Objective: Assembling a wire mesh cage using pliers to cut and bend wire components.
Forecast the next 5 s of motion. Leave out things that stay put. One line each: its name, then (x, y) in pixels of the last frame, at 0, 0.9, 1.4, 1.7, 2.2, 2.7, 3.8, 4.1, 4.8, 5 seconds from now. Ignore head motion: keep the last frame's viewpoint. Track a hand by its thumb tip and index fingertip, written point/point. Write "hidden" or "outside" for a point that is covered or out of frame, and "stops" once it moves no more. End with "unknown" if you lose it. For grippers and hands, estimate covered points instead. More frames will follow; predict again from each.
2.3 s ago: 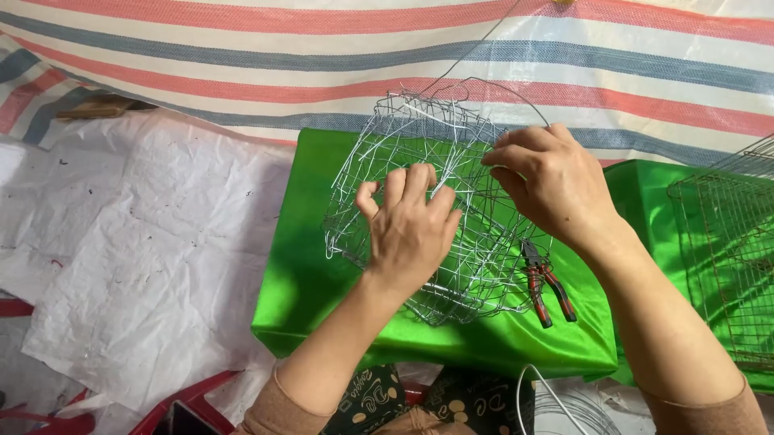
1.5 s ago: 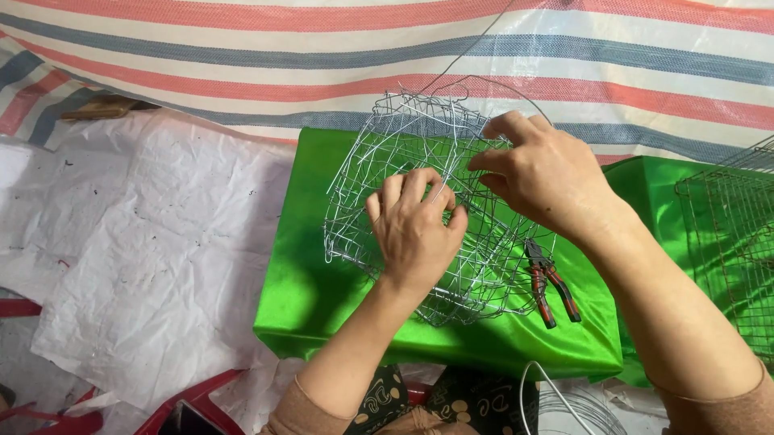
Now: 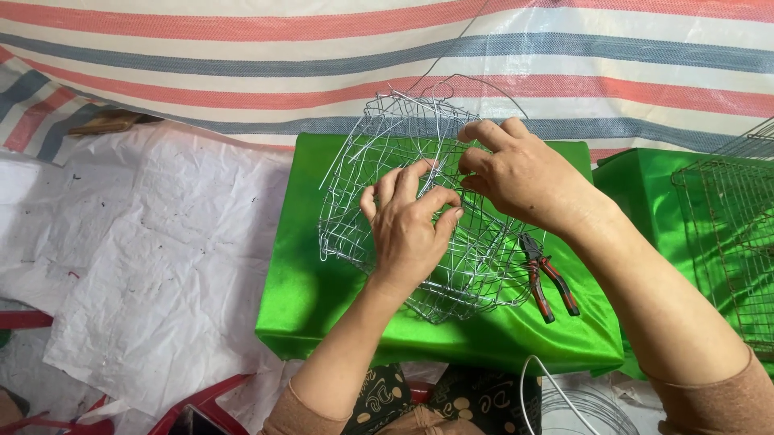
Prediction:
silver wire mesh cage: (426, 205) (431, 203) (432, 203) (430, 204) (437, 204) (438, 203) (436, 206) (437, 205) stops
left hand: (455, 211)/(453, 206) (451, 209)/(453, 204) (452, 211)/(456, 204) (456, 212)/(462, 206) (473, 209)/(470, 211) (461, 209)/(463, 203) (470, 214)/(464, 211) (463, 208)/(470, 213) (470, 205)/(476, 216) (471, 206)/(475, 217)
right hand: (458, 184)/(468, 170) (473, 172)/(481, 170) (460, 176)/(471, 171) (453, 180)/(474, 175) (454, 179)/(479, 170) (455, 176)/(484, 171) (443, 187)/(474, 175) (442, 181)/(473, 174) (449, 183)/(471, 181) (441, 187)/(470, 178)

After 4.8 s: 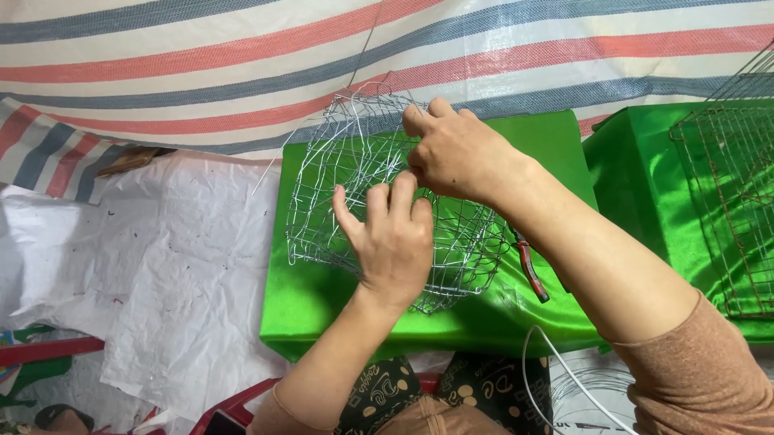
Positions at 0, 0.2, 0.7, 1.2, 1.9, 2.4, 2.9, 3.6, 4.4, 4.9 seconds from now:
left hand: (413, 197)/(420, 207) (414, 198)/(420, 209) (410, 196)/(418, 200) (429, 202)/(423, 195) (420, 173)/(420, 158) (415, 169)/(424, 146) (415, 164)/(431, 145) (411, 169)/(425, 151) (416, 164)/(423, 133) (419, 168)/(436, 152)
right hand: (402, 177)/(427, 172) (393, 182)/(427, 169) (415, 163)/(425, 154) (450, 153)/(446, 147) (492, 185)/(481, 178) (462, 235)/(451, 231) (418, 242)/(426, 215) (407, 234)/(419, 208) stops

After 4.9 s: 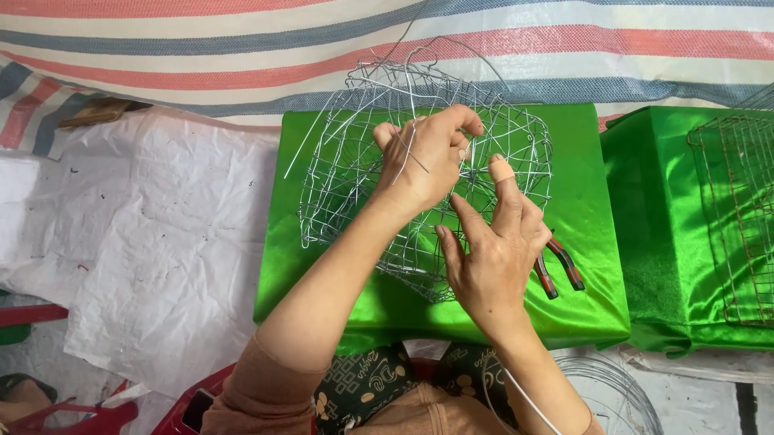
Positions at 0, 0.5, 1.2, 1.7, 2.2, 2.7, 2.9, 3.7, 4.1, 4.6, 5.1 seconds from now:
silver wire mesh cage: (424, 180) (425, 179) (419, 176) (421, 180) (425, 184) (426, 185) (425, 182) (406, 184) stops
left hand: (455, 154)/(477, 137) (456, 158)/(481, 131) (453, 157)/(474, 114) (464, 161)/(474, 113) (458, 165)/(485, 121) (441, 155)/(467, 117) (446, 212)/(445, 205) (431, 276)/(429, 251) (428, 277)/(428, 251) (430, 275)/(427, 250) (424, 274)/(427, 247)
right hand: (441, 223)/(454, 203) (439, 226)/(456, 203) (492, 144)/(473, 133) (466, 149)/(476, 151) (478, 141)/(501, 169) (476, 142)/(491, 151) (470, 147)/(487, 152) (469, 152)/(478, 147) stops

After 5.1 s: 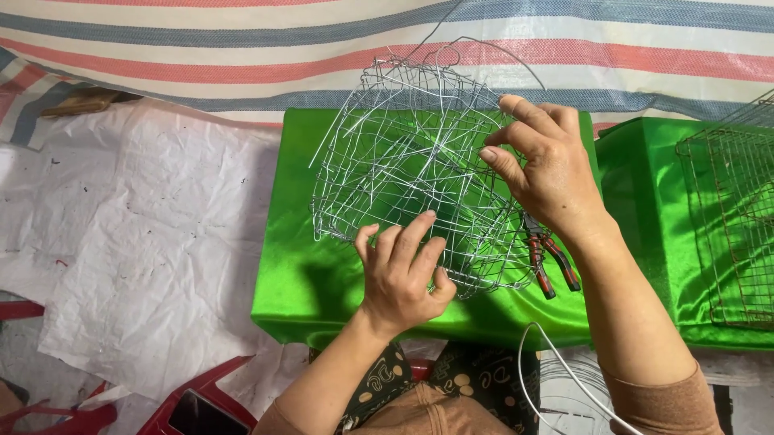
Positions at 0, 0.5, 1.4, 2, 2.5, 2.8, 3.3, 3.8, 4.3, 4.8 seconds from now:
silver wire mesh cage: (424, 179) (429, 178) (437, 172) (435, 162) (436, 163) (438, 165) (436, 167) (437, 165) stops
left hand: (434, 268)/(438, 241) (434, 268)/(443, 240) (434, 269)/(442, 235) (438, 263)/(441, 235) (439, 261)/(443, 241) (442, 260)/(444, 242) (442, 263)/(445, 242) (444, 263)/(447, 239) (443, 259)/(448, 236) (464, 247)/(445, 238)
right hand: (481, 148)/(489, 141) (475, 196)/(476, 192) (469, 249)/(483, 239) (450, 235)/(462, 210) (496, 223)/(504, 211) (509, 200)/(518, 199) (514, 196)/(518, 191) (513, 207)/(523, 182) (476, 195)/(474, 176) (479, 190)/(476, 175)

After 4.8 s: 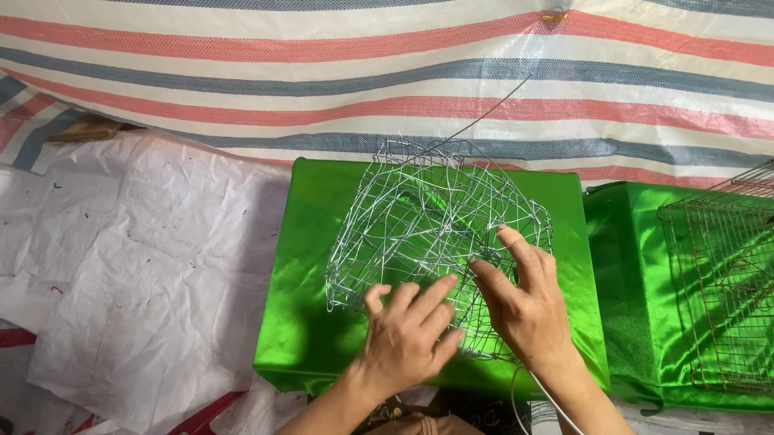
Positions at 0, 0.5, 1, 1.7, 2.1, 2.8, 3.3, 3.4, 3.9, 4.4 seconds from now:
silver wire mesh cage: (440, 244) (440, 247) (441, 246) (440, 249) (440, 248) (451, 254) (471, 269) (469, 265) (492, 245) (439, 256)
left hand: (464, 330)/(446, 319) (459, 308)/(452, 301) (454, 344)/(440, 304) (445, 327)/(438, 308) (445, 326)/(437, 305) (371, 298)/(340, 254) (430, 373)/(393, 341) (429, 366)/(379, 331) (408, 380)/(365, 321) (409, 359)/(364, 324)
right hand: (478, 274)/(476, 262) (507, 290)/(514, 273) (497, 347)/(512, 317) (497, 337)/(505, 324) (519, 349)/(527, 323) (520, 332)/(542, 281) (567, 293)/(578, 247) (566, 293)/(578, 247) (604, 329)/(637, 263) (529, 304)/(556, 261)

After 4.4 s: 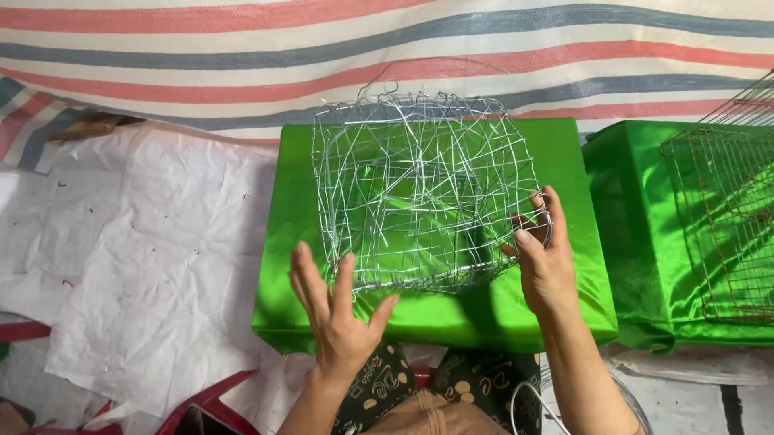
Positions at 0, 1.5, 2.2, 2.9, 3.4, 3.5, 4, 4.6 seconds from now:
silver wire mesh cage: (426, 193) (426, 190) (431, 193) (438, 184) (426, 176) (424, 176) (424, 174) (424, 188)
left hand: (398, 294)/(345, 255) (410, 280)/(397, 270) (404, 283)/(401, 271) (426, 270)/(410, 251) (425, 270)/(412, 251) (422, 270)/(410, 250) (421, 265)/(414, 250) (427, 197)/(456, 184)
right hand: (519, 230)/(548, 188) (460, 264)/(454, 261) (497, 255)/(500, 242) (480, 234)/(500, 239) (474, 228)/(482, 227) (473, 226)/(483, 225) (471, 218)/(483, 220) (533, 246)/(541, 245)

